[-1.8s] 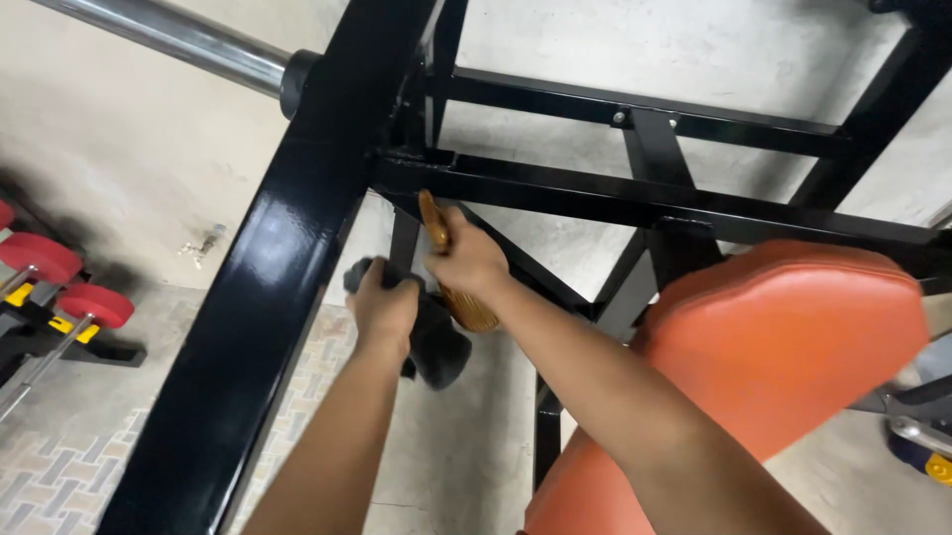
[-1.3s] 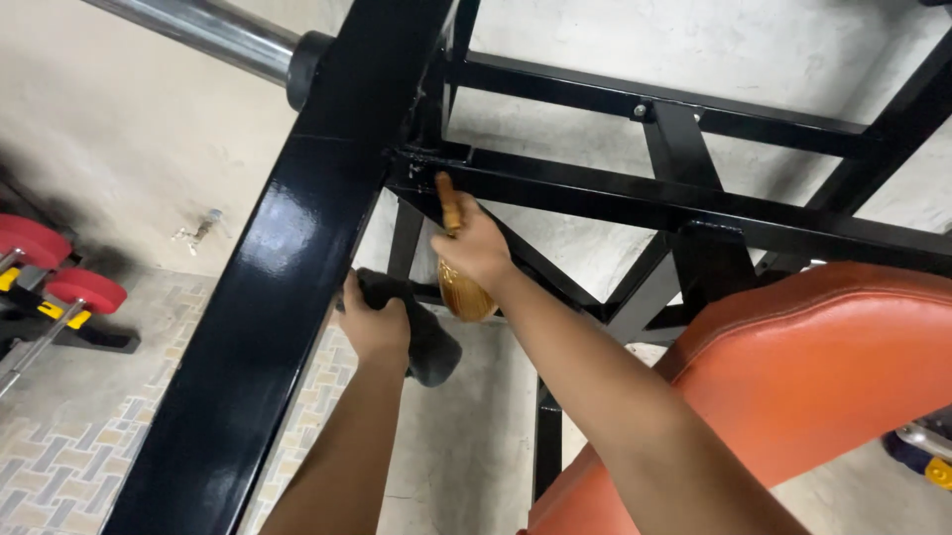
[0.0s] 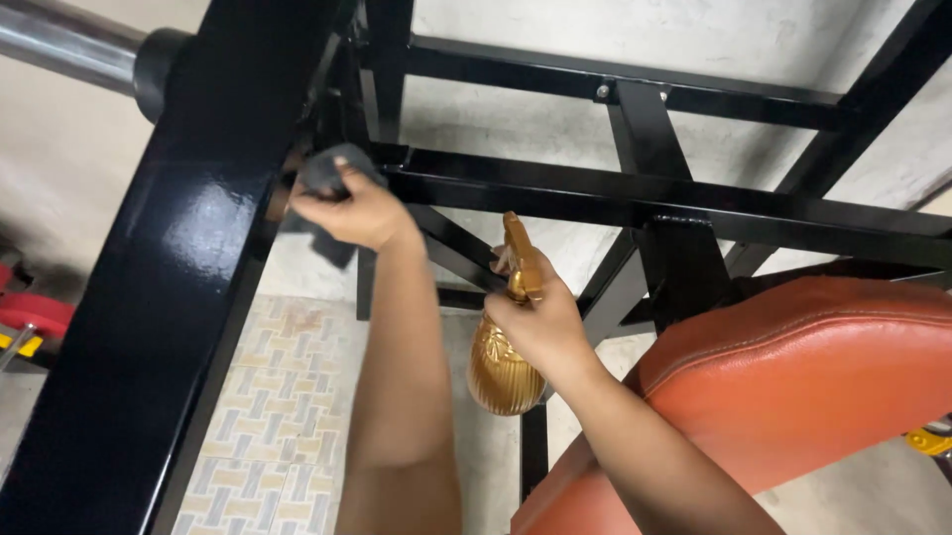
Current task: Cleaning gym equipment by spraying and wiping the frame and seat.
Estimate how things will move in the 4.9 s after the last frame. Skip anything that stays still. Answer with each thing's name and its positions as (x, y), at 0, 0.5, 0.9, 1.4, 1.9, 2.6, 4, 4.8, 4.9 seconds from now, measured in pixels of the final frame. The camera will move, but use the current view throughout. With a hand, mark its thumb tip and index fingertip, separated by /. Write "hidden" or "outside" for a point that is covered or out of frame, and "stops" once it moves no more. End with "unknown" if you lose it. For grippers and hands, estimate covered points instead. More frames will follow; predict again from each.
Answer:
gold spray bottle: (510, 339) (508, 330) (509, 337) (498, 341) (496, 308) (507, 332) (570, 511) outside outside
dark gray cloth: (330, 190) (350, 109) (345, 173) (397, 246) (531, 258) (449, 240) (412, 230) (709, 340) (710, 347)
left hand: (338, 157)/(309, 173) (402, 118)/(411, 55) (393, 192)/(394, 158) (450, 268)/(460, 247) (505, 272)/(512, 275) (452, 269)/(465, 233) (407, 239)/(419, 226) (687, 389)/(686, 305) (666, 395)/(689, 335)
right hand: (492, 301)/(499, 255) (496, 290)/(506, 247) (486, 305)/(506, 258) (478, 305)/(502, 255) (475, 280)/(521, 237) (488, 301)/(531, 258) (563, 496)/(555, 439) (707, 524)/(747, 461) (721, 527)/(763, 466)

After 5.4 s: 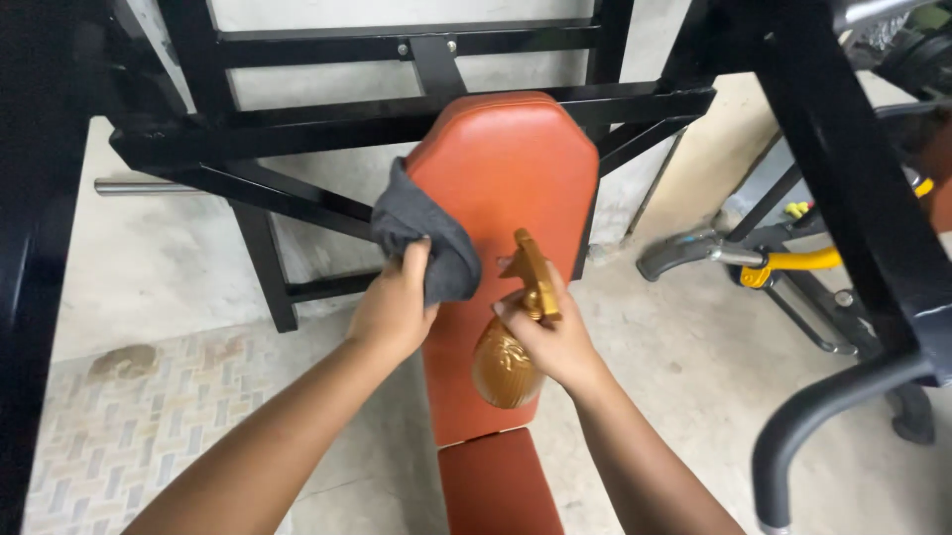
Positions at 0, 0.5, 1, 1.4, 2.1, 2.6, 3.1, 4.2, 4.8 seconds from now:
gold spray bottle: (513, 342) (573, 403) (555, 419) (500, 429) (460, 421) (438, 386) (445, 301) (357, 311) (280, 379)
dark gray cloth: (425, 238) (508, 313) (516, 373) (451, 364) (468, 344) (604, 231) (563, 175) (534, 183) (385, 223)
left hand: (436, 292)/(427, 237) (513, 342)/(468, 256) (575, 446)/(514, 328) (528, 442)/(485, 327) (459, 382)/(457, 335) (460, 347)/(465, 296) (481, 227)/(465, 229) (380, 251)/(349, 219) (309, 315)/(296, 280)
right hand: (504, 310)/(511, 260) (573, 365)/(549, 298) (531, 373)/(530, 317) (483, 393)/(488, 320) (488, 342)/(477, 307) (612, 266)/(635, 196) (540, 193)/(579, 139) (530, 188)/(562, 144) (384, 305)/(359, 285)

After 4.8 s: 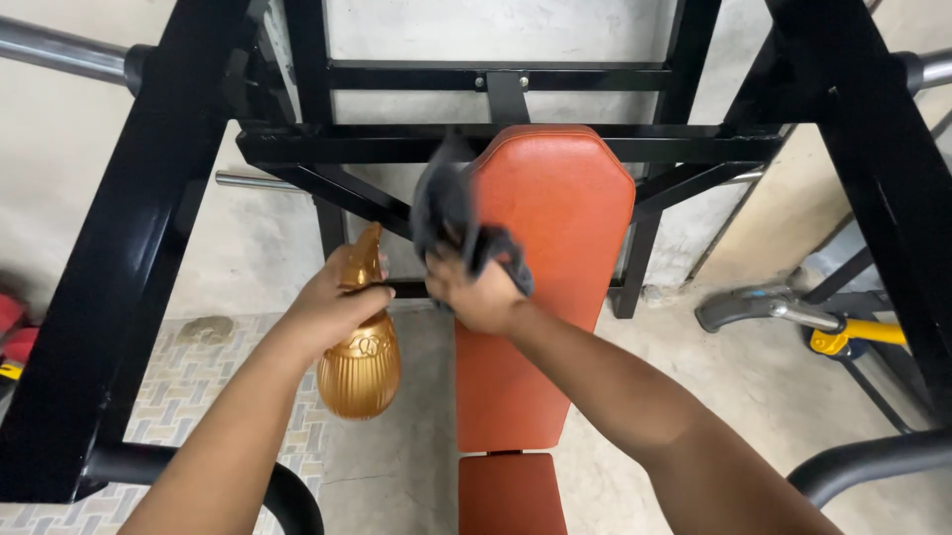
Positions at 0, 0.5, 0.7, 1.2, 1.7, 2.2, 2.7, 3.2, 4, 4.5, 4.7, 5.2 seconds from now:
gold spray bottle: (360, 342) (397, 338) (422, 326) (448, 323) (473, 317) (483, 315) (461, 303) (450, 308) (443, 313) (446, 311) (452, 318) (464, 319)
dark gray cloth: (461, 220) (601, 172) (612, 174) (577, 153) (663, 236) (665, 199) (587, 175) (528, 246) (528, 233) (522, 196) (581, 147) (637, 254)
left hand: (391, 290)/(382, 260) (434, 293)/(432, 255) (452, 286)/(453, 247) (469, 286)/(468, 248) (499, 283)/(493, 243) (508, 275)/(500, 238) (479, 267)/(471, 225) (464, 267)/(455, 240) (458, 274)/(447, 243) (466, 277)/(454, 248) (474, 283)/(465, 255) (486, 280)/(479, 256)
right hand: (452, 294)/(432, 273) (599, 140)/(621, 101) (592, 161)/(624, 119) (528, 178)/(527, 130) (714, 202)/(704, 188) (660, 184)/(699, 151) (514, 225)/(508, 185) (504, 286)/(492, 269) (490, 254)/(481, 242) (507, 232)/(483, 202) (599, 158)/(594, 117) (661, 234)/(676, 215)

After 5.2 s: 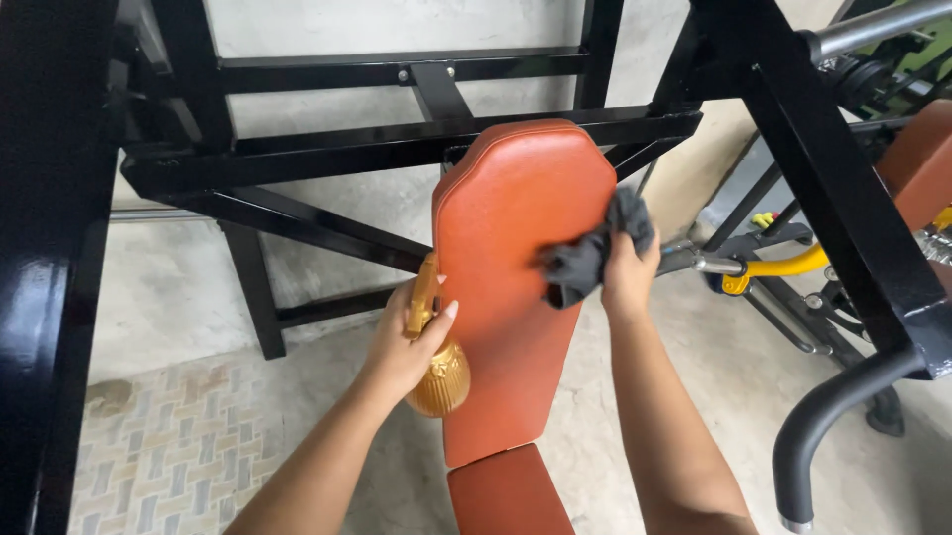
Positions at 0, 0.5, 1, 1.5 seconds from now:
gold spray bottle: (433, 354) (426, 346) (385, 353) (387, 365)
dark gray cloth: (592, 253) (562, 237) (507, 177) (481, 350)
left hand: (452, 306)/(438, 278) (449, 310)/(431, 279) (407, 308)/(392, 280) (408, 316)/(395, 286)
right hand: (613, 231)/(625, 210) (529, 276)/(555, 231) (477, 225)/(475, 182) (459, 392)/(443, 378)

